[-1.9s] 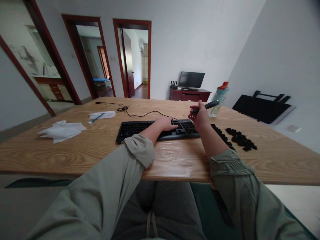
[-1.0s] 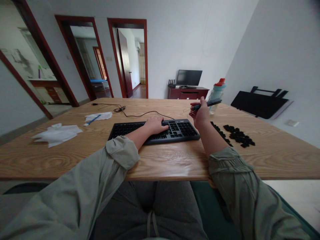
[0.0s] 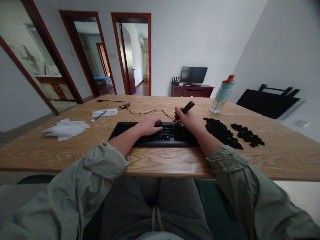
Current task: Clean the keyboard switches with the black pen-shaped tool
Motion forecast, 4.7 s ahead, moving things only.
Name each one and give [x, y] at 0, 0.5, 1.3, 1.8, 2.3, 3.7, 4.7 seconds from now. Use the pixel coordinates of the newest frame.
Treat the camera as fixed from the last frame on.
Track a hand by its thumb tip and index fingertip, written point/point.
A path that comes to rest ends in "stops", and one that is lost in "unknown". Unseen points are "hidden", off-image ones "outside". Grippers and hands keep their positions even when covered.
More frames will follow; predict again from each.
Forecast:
black pen-shaped tool: [186, 110] [184, 111] [183, 114] [178, 113] [181, 114] [180, 116] [172, 117]
left hand: [163, 128]/[162, 124] [169, 126]/[169, 125] [171, 124]/[172, 125] stops
right hand: [174, 107]/[176, 112] [174, 107]/[175, 115] [173, 117]/[172, 117] [172, 118]/[168, 116] [171, 116]/[175, 122] [171, 121]/[168, 118] [173, 119]/[169, 113]

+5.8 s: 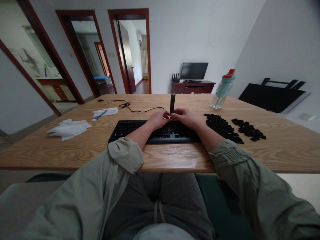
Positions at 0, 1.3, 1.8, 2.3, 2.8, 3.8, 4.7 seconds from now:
black pen-shaped tool: [172, 105] [173, 105] [177, 101] [180, 102] [183, 102] stops
right hand: [171, 116]/[170, 116] [171, 114]/[170, 116] [171, 111]/[172, 113] [174, 108]/[174, 111] stops

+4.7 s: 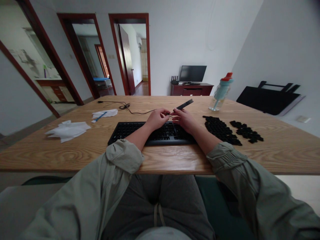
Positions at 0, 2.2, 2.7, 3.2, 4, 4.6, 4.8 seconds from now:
black pen-shaped tool: [183, 106] [272, 142] [309, 114] [180, 102] [180, 108] stops
left hand: [170, 116]/[170, 114] [158, 217]/[158, 217] [160, 221]/[166, 220] [165, 221]/[166, 220] [171, 122]/[167, 121] [167, 121]/[167, 122] [166, 121]/[167, 123]
right hand: [174, 110]/[174, 111] [269, 148]/[278, 141] [262, 114]/[254, 116] [166, 103]/[168, 112] [172, 102]/[169, 113] [170, 104]/[169, 115] [170, 105]/[169, 115]

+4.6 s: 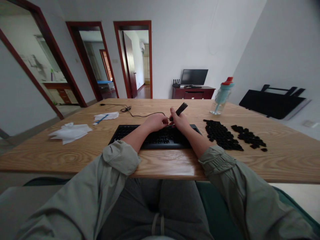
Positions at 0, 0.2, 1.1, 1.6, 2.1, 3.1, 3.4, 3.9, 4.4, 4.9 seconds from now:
black pen-shaped tool: [179, 111] [179, 111] [176, 112] [176, 115] [172, 113] [171, 116] [169, 112] [169, 108] [177, 110] [180, 111]
right hand: [171, 108]/[170, 119] [170, 109]/[170, 119] [166, 112]/[169, 122] [165, 117]/[167, 123] [163, 117]/[168, 123] [169, 126]/[167, 126] [168, 123]/[167, 125] [167, 118]/[168, 121] [168, 115]/[169, 120] [171, 114]/[171, 120]

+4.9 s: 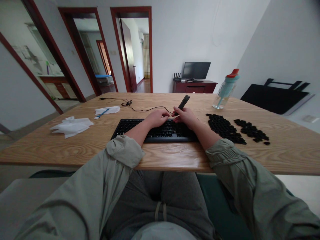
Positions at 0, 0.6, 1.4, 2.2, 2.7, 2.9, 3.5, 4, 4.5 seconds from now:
black pen-shaped tool: [182, 104] [180, 104] [178, 116] [183, 109] [184, 112] [184, 112] [182, 109] [182, 107] [181, 106]
right hand: [173, 107]/[173, 113] [171, 110]/[173, 115] [178, 119]/[171, 116] [172, 112]/[171, 114] [172, 118]/[174, 117] [172, 118]/[174, 117] [174, 118]/[173, 115] [173, 115]/[172, 116] [171, 116]/[170, 118]

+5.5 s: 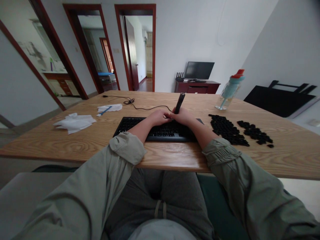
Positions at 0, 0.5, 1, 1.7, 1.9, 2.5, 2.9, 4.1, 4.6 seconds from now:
black pen-shaped tool: [179, 104] [179, 106] [186, 105] [185, 102] [179, 102] [235, 109] hidden [179, 101] [182, 102]
left hand: [170, 121]/[172, 120] [171, 121]/[172, 121] [171, 121]/[172, 119] [173, 111]/[171, 110] [173, 109]/[171, 109] [169, 107]/[172, 104] [147, 102]/[147, 100] [158, 115]/[158, 115] [173, 116]/[173, 114]
right hand: [168, 115]/[172, 116] [169, 115]/[173, 119] [173, 112]/[175, 115] [178, 109]/[176, 109] [172, 107]/[171, 108] [225, 120]/[228, 117] unknown

